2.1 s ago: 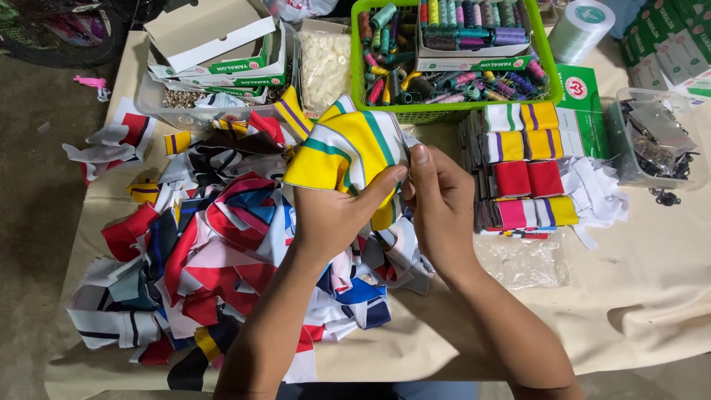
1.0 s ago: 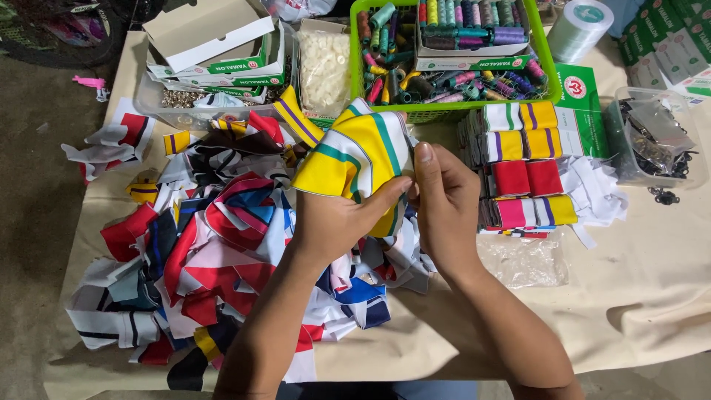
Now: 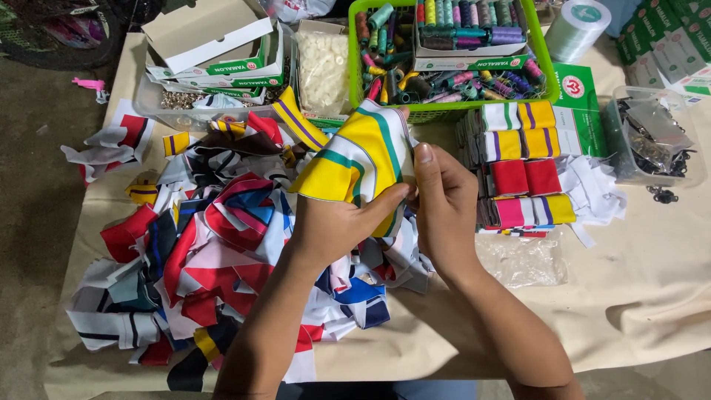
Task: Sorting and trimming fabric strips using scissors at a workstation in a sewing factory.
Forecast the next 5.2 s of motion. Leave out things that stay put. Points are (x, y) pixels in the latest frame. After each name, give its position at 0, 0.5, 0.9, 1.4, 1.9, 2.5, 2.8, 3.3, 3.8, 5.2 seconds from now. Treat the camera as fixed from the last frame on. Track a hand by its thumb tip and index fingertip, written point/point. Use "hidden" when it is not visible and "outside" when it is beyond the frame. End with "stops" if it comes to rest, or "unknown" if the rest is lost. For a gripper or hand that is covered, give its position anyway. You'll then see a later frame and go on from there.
yellow fabric strip with green and white stripes: (361, 158) (364, 161) (371, 164) (373, 166) (373, 166) (373, 168) (375, 171) (375, 172) stops
left hand: (409, 182)/(389, 130) (414, 187)/(396, 130) (416, 199)/(395, 162) (417, 190)/(409, 124) (413, 202)/(396, 163) (417, 203)/(397, 140) (416, 207)/(401, 171) (435, 203)/(403, 160) (427, 209)/(396, 170) (413, 214)/(386, 173)
right hand: (422, 153)/(411, 183) (428, 151)/(410, 178) (431, 151)/(410, 170) (433, 150)/(412, 174) (437, 149)/(426, 186) (440, 152)/(420, 177) (440, 149)/(427, 185) (442, 141)/(409, 173) (437, 139)/(407, 171) (439, 139)/(407, 167)

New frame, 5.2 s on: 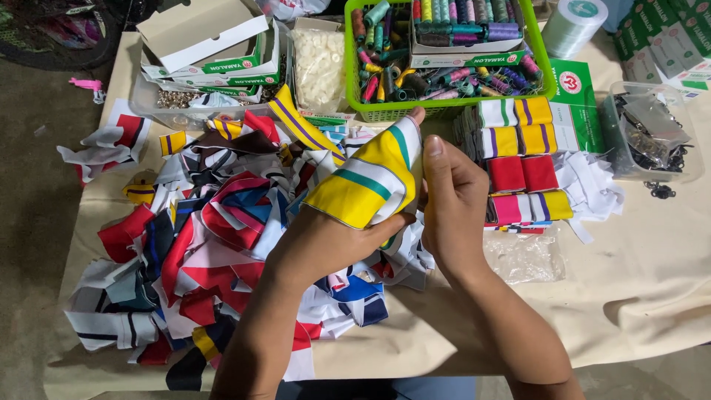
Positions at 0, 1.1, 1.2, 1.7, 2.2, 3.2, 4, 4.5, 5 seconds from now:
yellow fabric strip with green and white stripes: (369, 176) (332, 175) (342, 174) (359, 175) (300, 156) (316, 156) (325, 148) stops
black thread snips: hidden (412, 164) (410, 166) (438, 156) (457, 146) (397, 140) (378, 158) (385, 159) (389, 166)
left hand: (409, 212)/(382, 171) (316, 166)/(313, 175) (333, 181)/(334, 167) (356, 187)/(356, 177) (305, 117)/(295, 80) (341, 157)/(319, 122) (359, 158)/(330, 123) (364, 160)/(335, 124) (364, 161)/(335, 129)
right hand: (433, 136)/(402, 165) (387, 166)/(364, 157) (384, 169)/(362, 165) (390, 173)/(387, 154) (410, 145)/(407, 133) (405, 148)/(383, 137) (386, 159)/(377, 199) (392, 158)/(387, 201) (397, 157)/(387, 201)

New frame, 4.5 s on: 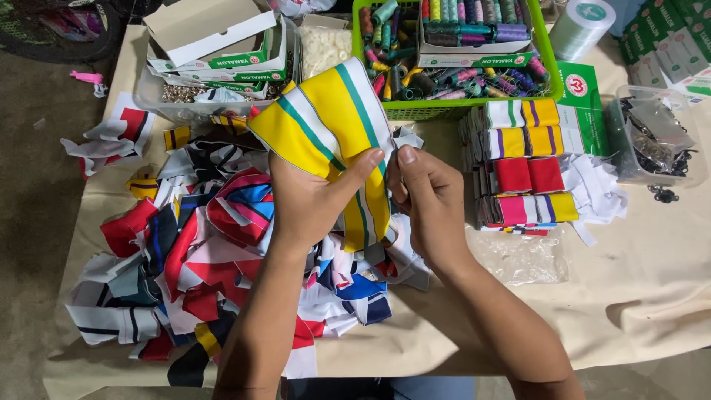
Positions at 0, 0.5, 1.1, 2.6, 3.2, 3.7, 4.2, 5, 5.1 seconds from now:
yellow fabric strip with green and white stripes: (339, 142) (337, 141) (256, 130) (340, 139) (318, 150) (350, 188) (365, 187) (366, 176) (377, 181)
black thread snips: (397, 153) (401, 160) (384, 203) (433, 188) (419, 201) (445, 158) (458, 156) (425, 172) (446, 165)
left hand: (376, 153)/(348, 117) (376, 155)/(348, 122) (287, 110)/(291, 114) (337, 131)/(320, 91) (281, 105)/(248, 61) (333, 129)/(332, 114) (354, 133)/(357, 119) (329, 108)/(353, 95) (358, 107)/(382, 109)
right hand: (404, 153)/(398, 195) (410, 151)/(398, 195) (380, 209)/(374, 194) (388, 202)/(389, 190) (406, 225)/(402, 228) (401, 180)/(389, 155) (404, 159)/(406, 149) (383, 190)/(381, 184) (400, 175)/(397, 175)

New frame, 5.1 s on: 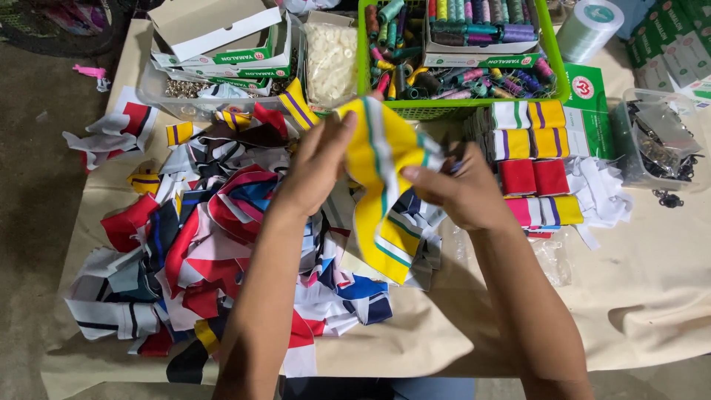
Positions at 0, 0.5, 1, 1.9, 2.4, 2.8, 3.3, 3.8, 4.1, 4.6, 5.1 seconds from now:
yellow fabric strip with green and white stripes: (383, 178) (402, 184) (395, 189) (421, 201) (421, 195) (422, 196) (417, 194) (372, 188) (348, 169) (337, 158) (345, 159)
black thread snips: (453, 163) (476, 144) (473, 151) hidden hidden hidden hidden (417, 183) (435, 153) (440, 168) (428, 173)
left hand: (367, 102)/(389, 105) (398, 190)/(416, 195) (381, 169)/(397, 162) (465, 221)/(424, 213) (451, 216)/(426, 214) (449, 216)/(434, 214) (442, 215)/(431, 208) (365, 142)/(377, 166) (283, 95)/(305, 93) (274, 88)/(285, 78) (284, 92)/(295, 80)
right hand: (406, 172)/(403, 173) (565, 150)/(425, 138) (557, 151)/(443, 172) (480, 192)/(432, 237) (461, 198)/(426, 238) (451, 201)/(421, 240) (441, 202)/(417, 239) (390, 204)/(392, 229) (409, 163)/(404, 183) (464, 171)/(383, 125) (430, 192)/(381, 137)

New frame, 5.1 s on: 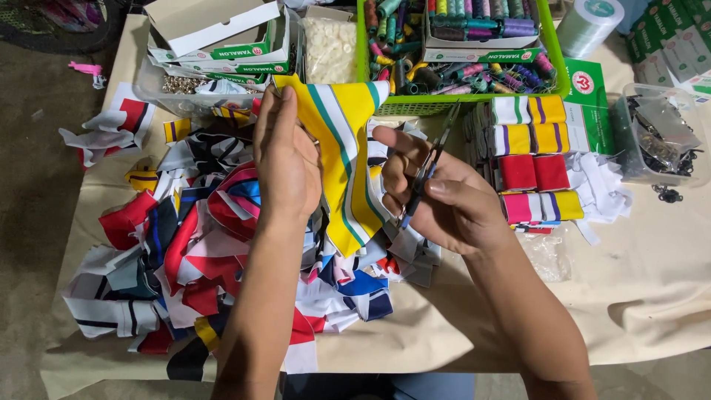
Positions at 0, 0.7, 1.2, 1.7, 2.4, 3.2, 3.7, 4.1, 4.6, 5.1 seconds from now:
yellow fabric strip with green and white stripes: (344, 156) (338, 153) (354, 150) (418, 195) (384, 130) (380, 183) (383, 180) (381, 180) (388, 188) (351, 151)
black thread snips: (428, 169) (390, 158) (405, 162) (447, 134) (494, 134) (431, 183) (436, 182) (434, 185) (443, 187) (400, 196)
left hand: (281, 88)/(293, 76) (269, 87)/(281, 71) (289, 93)/(315, 83) (406, 170)/(436, 201) (416, 162)/(405, 148) (379, 178)/(374, 181) (380, 172)/(373, 169) (396, 185)/(381, 169) (374, 177)/(377, 177) (369, 158)/(359, 149)
right hand: (430, 188)/(381, 133) (402, 157)/(368, 161) (368, 183)/(366, 174) (408, 131)/(406, 144) (428, 143)/(440, 135) (404, 187)/(410, 201) (408, 181)/(419, 199) (404, 182)/(415, 202) (413, 185)/(415, 197) (412, 189)/(391, 197)

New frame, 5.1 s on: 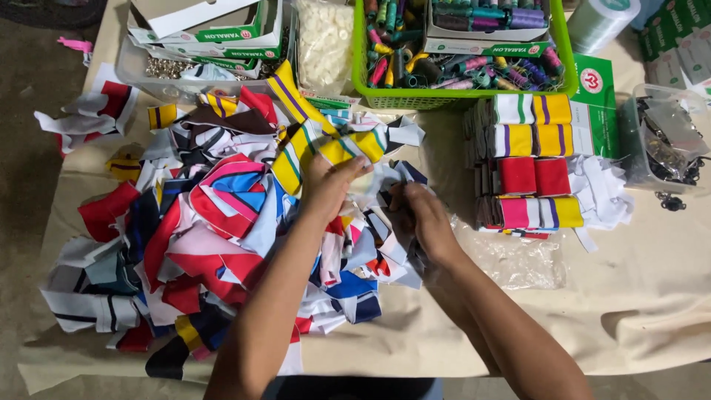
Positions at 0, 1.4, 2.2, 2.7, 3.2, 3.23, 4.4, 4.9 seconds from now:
yellow fabric strip with green and white stripes: (347, 148) (350, 154) (360, 163) (359, 160) (369, 165) (369, 164) (340, 145) (344, 153)
left hand: (365, 157)/(355, 146) (370, 174)/(351, 162) (392, 175)/(363, 159) (377, 170)/(355, 159) (366, 161)/(361, 169) (365, 158)/(361, 166) (325, 131)/(332, 127) (335, 140)/(323, 146)
right hand: (409, 190)/(387, 198) (388, 201)/(384, 186) (391, 187)/(386, 180) (396, 185)/(389, 177) (398, 185)/(390, 182) (398, 186)/(390, 184) (401, 188)/(394, 200) (405, 195)/(396, 200)

